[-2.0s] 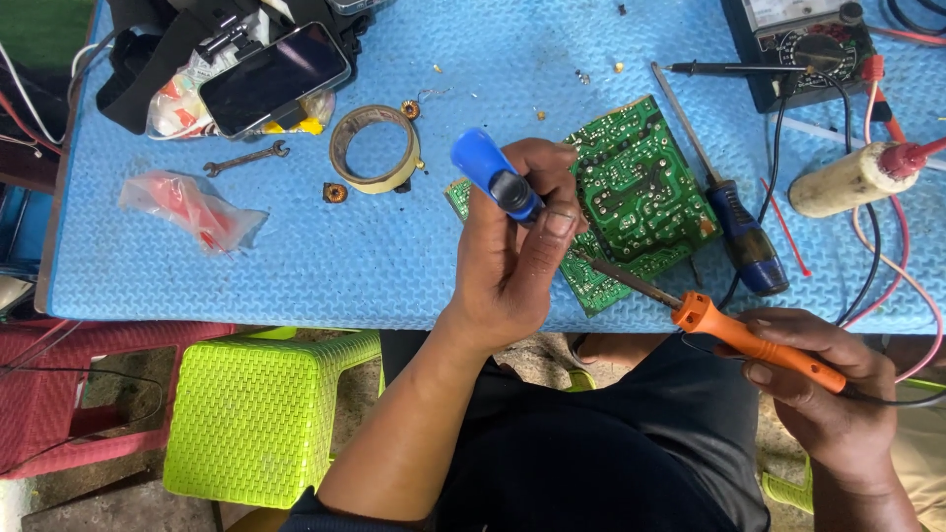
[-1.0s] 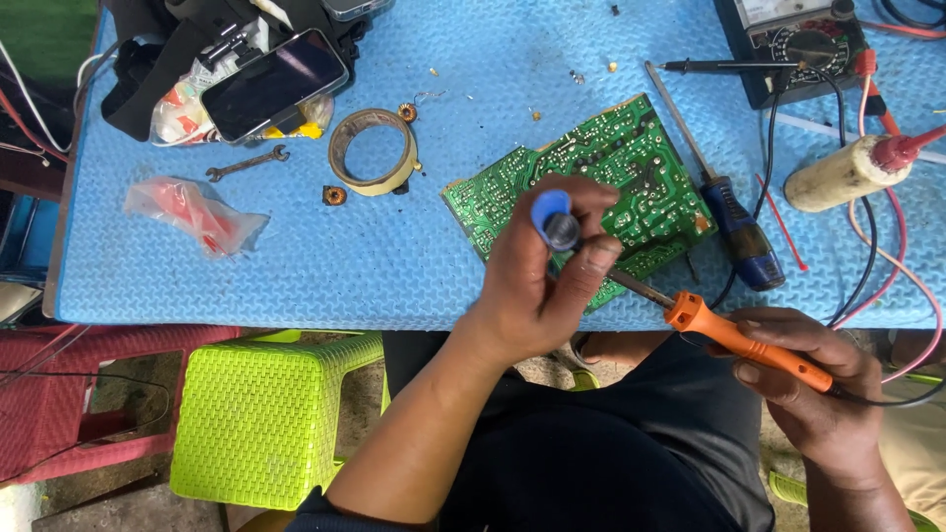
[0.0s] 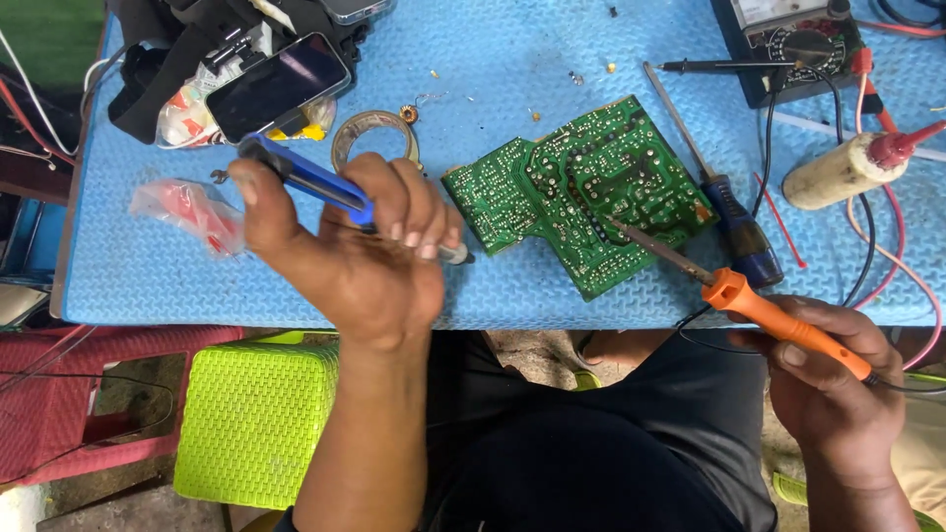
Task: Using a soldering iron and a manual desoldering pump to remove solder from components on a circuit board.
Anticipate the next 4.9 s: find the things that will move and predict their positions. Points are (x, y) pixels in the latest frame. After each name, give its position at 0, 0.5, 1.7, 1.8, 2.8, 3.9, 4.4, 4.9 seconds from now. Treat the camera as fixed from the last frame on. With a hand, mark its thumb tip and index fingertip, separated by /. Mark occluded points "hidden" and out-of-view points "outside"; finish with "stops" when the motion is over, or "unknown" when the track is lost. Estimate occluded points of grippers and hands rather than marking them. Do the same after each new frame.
orange soldering iron: (742, 300) (716, 303) (700, 305) (700, 304) (709, 303) (700, 308) stops
blue desoldering pump: (352, 199) (381, 176) (457, 213) (456, 213) (453, 212) (356, 191) (462, 178) (482, 198)
left hand: (251, 183)/(391, 233) (396, 146)/(418, 161) (506, 265)/(451, 159) (506, 265)/(451, 160) (504, 265)/(452, 161) (413, 199)/(390, 152) (495, 178)/(494, 152) (529, 208)/(524, 182)
right hand: (793, 359)/(801, 313) (762, 359)/(768, 316) (748, 361)/(751, 315) (749, 359)/(751, 313) (755, 356)/(761, 308) (746, 362)/(749, 312) (748, 365)/(746, 317) (739, 368)/(742, 319)

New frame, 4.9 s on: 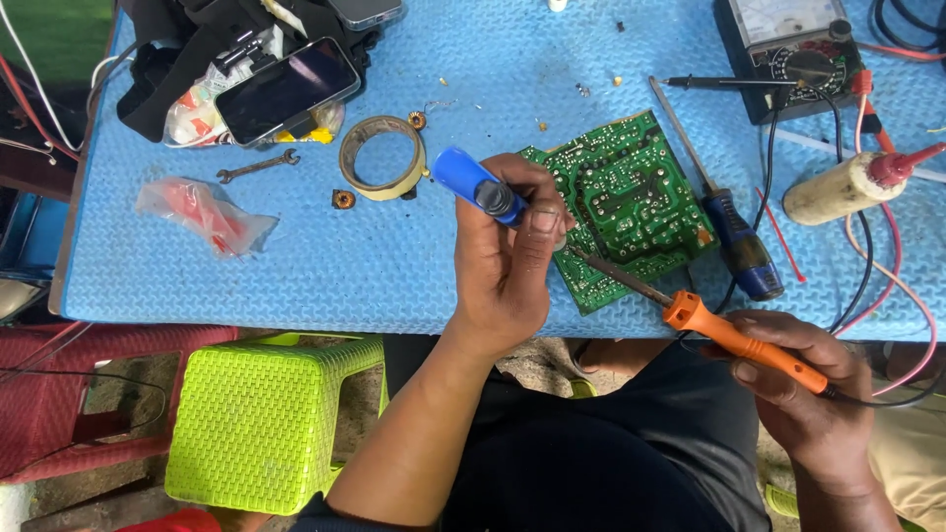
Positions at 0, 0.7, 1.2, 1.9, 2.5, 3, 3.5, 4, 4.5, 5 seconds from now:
orange soldering iron: (702, 321) (703, 323) (749, 312) (721, 313) (703, 316) (703, 316) (696, 313) (702, 309) (701, 317) (691, 318)
blue desoldering pump: (500, 201) (540, 233) (411, 205) (382, 209) (465, 213) (465, 215) (464, 213) (465, 211) (395, 185) (465, 203)
left hand: (546, 212)/(542, 186) (585, 241)/(582, 223) (432, 220)/(447, 184) (366, 167)/(399, 160) (516, 260)/(466, 156) (514, 258)/(467, 159) (514, 257)/(467, 161) (514, 257)/(466, 159) (462, 199)/(431, 133) (515, 204)/(506, 161)
right hand: (743, 376)/(747, 328) (748, 380)/(750, 336) (799, 376)/(802, 328) (769, 370)/(772, 322) (751, 367)/(752, 321) (752, 368)/(750, 322) (740, 370)/(742, 324) (747, 367)/(751, 319) (743, 370)/(746, 328) (730, 375)/(738, 337)

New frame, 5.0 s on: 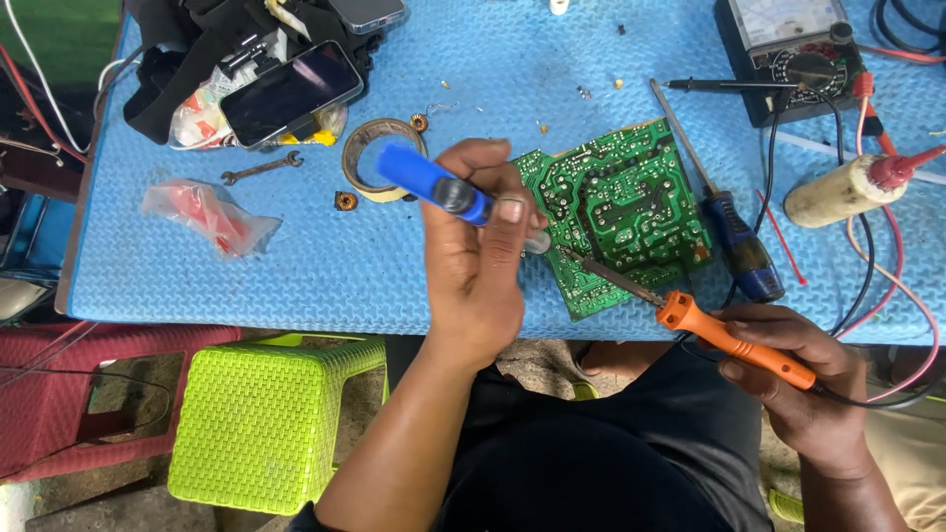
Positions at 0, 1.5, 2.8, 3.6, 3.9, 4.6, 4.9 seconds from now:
orange soldering iron: (692, 318) (738, 301) (696, 310) (698, 306) (699, 308) stops
blue desoldering pump: (464, 201) (414, 230) (465, 205) (452, 201) (410, 172) (483, 195) (492, 207)
left hand: (514, 201)/(505, 159) (372, 257)/(463, 241) (513, 254)/(467, 156) (508, 236)/(451, 144) (458, 166)/(435, 106) (527, 192)/(524, 154) (540, 204)/(534, 165)
right hand: (730, 375)/(738, 337) (783, 364)/(791, 318) (744, 367)/(747, 322) (750, 358)/(746, 314) (749, 360)/(745, 313) (746, 367)/(746, 318) (747, 368)/(746, 319)

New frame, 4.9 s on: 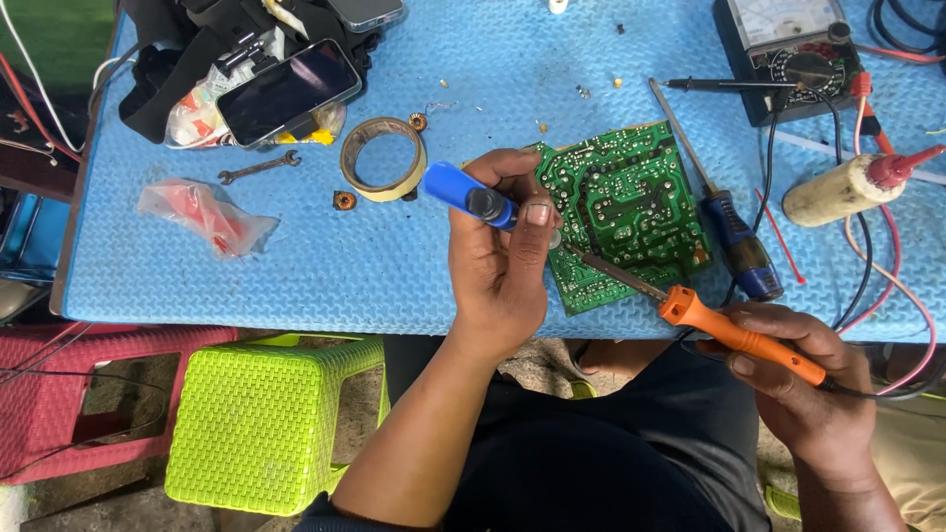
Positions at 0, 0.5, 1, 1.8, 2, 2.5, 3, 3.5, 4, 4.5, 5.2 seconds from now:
orange soldering iron: (698, 315) (698, 319) (729, 301) (733, 310) (752, 323) (783, 366) (759, 369) (754, 379) (743, 382) stops
blue desoldering pump: (492, 208) (530, 240) (412, 194) (466, 204) (478, 216) (506, 302) stops
green circuit board: (594, 211) (594, 211) (594, 211) (586, 206) (588, 210) (596, 225) (608, 223) (625, 222) stops
left hand: (540, 205)/(534, 167) (583, 235)/(577, 210) (465, 179)/(437, 142) (512, 251)/(473, 142) (519, 266)/(472, 162) (563, 317)/(485, 242) (558, 309)/(486, 245) stops
right hand: (745, 368)/(745, 320) (745, 373)/(742, 325) (778, 360)/(779, 315) (788, 363)/(784, 306) (808, 374)/(809, 317) (833, 406)/(834, 365) (807, 412)/(800, 364) (793, 423)/(793, 373) (779, 430)/(783, 378) (765, 438)/(771, 393) (766, 438)/(772, 390)

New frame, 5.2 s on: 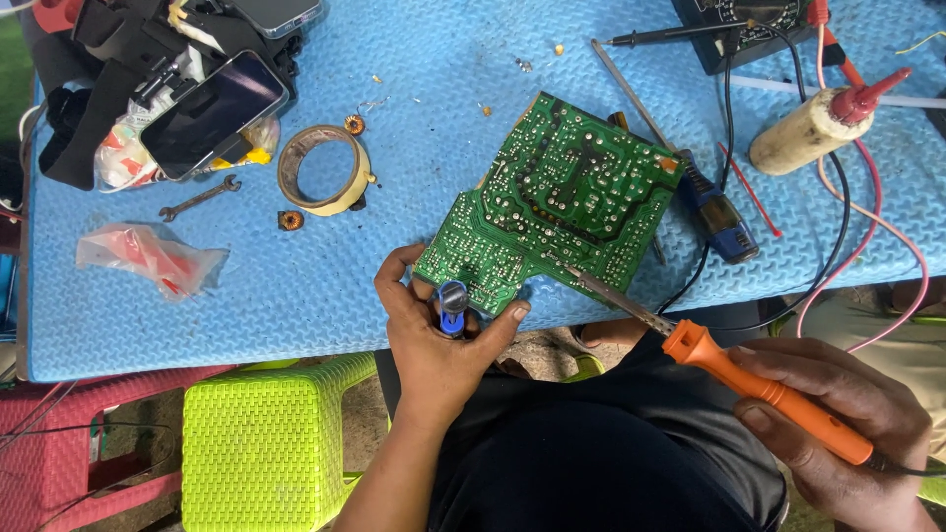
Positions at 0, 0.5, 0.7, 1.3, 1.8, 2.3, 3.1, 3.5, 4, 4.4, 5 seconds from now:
orange soldering iron: (712, 358) (713, 356) (712, 355) (696, 362) (710, 347) (705, 341) (699, 341) (705, 330) (695, 346) (702, 336) (722, 287)
blue desoldering pump: (452, 309) (453, 308) (453, 307) (452, 308) (447, 307) (442, 300) (444, 291) stops
left hand: (519, 307)/(428, 256) (519, 306)/(428, 255) (518, 306)/(428, 256) (517, 307)/(427, 256) (506, 302)/(425, 247) (493, 289)/(401, 217) (493, 286)/(392, 206) (491, 284)/(395, 204) (491, 286)/(397, 207) (489, 289)/(394, 209) (484, 290)/(393, 210)
right hand: (745, 410)/(745, 358) (745, 407)/(747, 359) (747, 406)/(745, 356) (726, 422)/(728, 368) (748, 404)/(733, 349) (747, 407)/(730, 339) (738, 403)/(720, 340) (754, 390)/(725, 331) (738, 416)/(718, 348) (744, 397)/(723, 339) (770, 323)/(744, 281)

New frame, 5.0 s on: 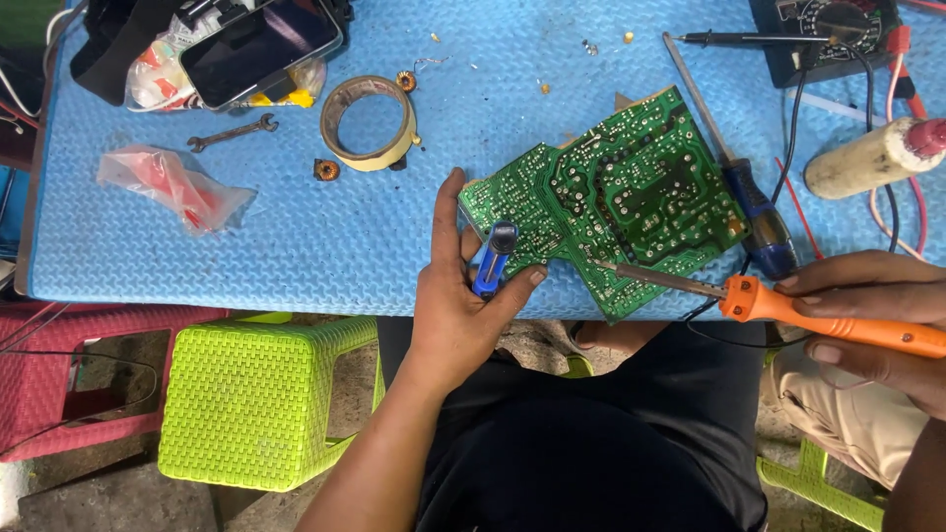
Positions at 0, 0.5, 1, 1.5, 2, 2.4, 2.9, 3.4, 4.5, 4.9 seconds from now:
orange soldering iron: (772, 304) (774, 288) (774, 291) (766, 294) (764, 296) (761, 300) (758, 301) stops
blue desoldering pump: (494, 265) (494, 262) (490, 261) (412, 229) (456, 248) (472, 330) (459, 276) (514, 260) (575, 342) (585, 368)
left hand: (539, 271)/(457, 173) (538, 269)/(456, 172) (540, 273)/(449, 166) (469, 247)/(398, 178) (485, 252)/(466, 180) (360, 297)/(495, 357) (417, 254)/(450, 224) (544, 250)/(509, 217) (620, 315)/(594, 313) (634, 331)/(616, 323)
right hand: (816, 347)/(797, 301) (832, 330)/(803, 280) (823, 328)/(797, 282) (814, 337)/(790, 293) (810, 341)/(786, 295) (805, 350)/(788, 304) (803, 350)/(786, 302) stops

